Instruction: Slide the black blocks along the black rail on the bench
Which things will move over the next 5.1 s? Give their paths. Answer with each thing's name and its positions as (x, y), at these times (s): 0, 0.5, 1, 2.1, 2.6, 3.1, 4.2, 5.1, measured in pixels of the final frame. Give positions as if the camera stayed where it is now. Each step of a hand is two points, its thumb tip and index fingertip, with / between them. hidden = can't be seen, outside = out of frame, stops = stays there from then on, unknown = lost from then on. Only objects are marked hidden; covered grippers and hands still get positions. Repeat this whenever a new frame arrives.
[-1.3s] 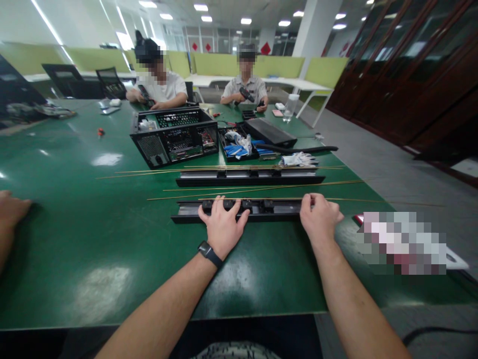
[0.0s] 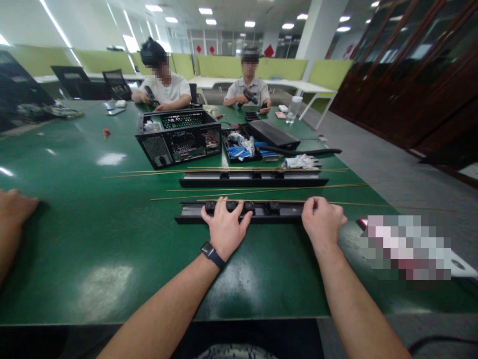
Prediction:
long thin brass rod: (293, 201) (293, 201) (294, 201) (296, 202) (294, 201) (294, 200) (285, 201) (283, 201)
right hand: (312, 201)/(309, 201) (318, 201)/(314, 205) (323, 202)/(320, 204) (326, 202)/(322, 204) (321, 200)/(317, 202) (317, 198)/(312, 200) (295, 201)/(293, 198) (300, 200)/(298, 201)

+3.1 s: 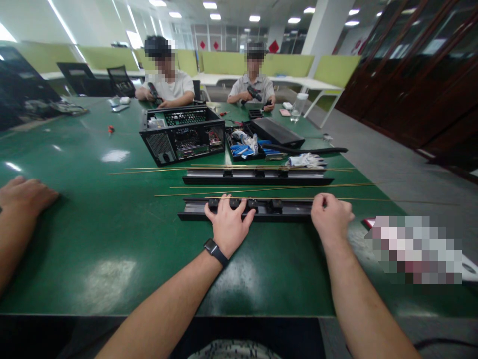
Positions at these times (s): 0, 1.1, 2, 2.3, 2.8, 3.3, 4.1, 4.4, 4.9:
long thin brass rod: (298, 198) (289, 200) (287, 200) (280, 199) (273, 199) (265, 199) (260, 199) (255, 198) (255, 199)
right hand: (322, 197)/(317, 199) (300, 200)/(298, 197) (305, 199)/(303, 200) (300, 200)/(299, 198) (297, 200)/(295, 199) (300, 200)/(298, 201) (300, 199)/(298, 201) (295, 201)/(294, 198) (301, 199)/(299, 201)

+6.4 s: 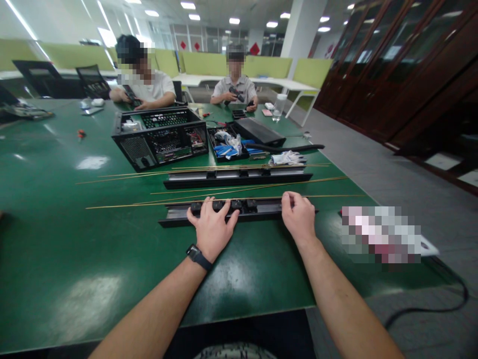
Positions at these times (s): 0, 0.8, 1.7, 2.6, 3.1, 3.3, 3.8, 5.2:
long thin brass rod: (229, 199) (223, 201) (217, 201) (212, 202) (205, 202) (205, 202) (199, 203) (183, 204)
right hand: (285, 195)/(283, 195) (283, 196)/(281, 196) (281, 196)/(280, 194) (283, 196)/(281, 196) (273, 200)/(271, 196) (280, 196)/(279, 194) (271, 201)/(270, 196) (269, 202)/(268, 194)

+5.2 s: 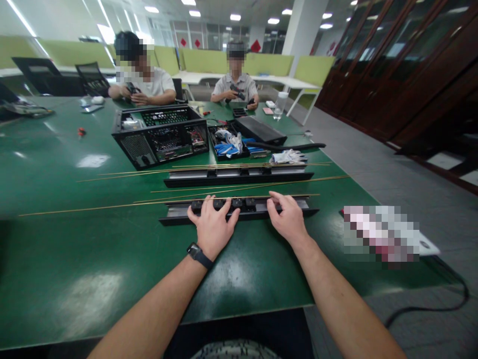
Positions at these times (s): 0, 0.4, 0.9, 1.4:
long thin brass rod: (183, 202) (178, 203) (174, 202) (165, 203)
right hand: (269, 200)/(269, 193) (277, 198)/(275, 195) stops

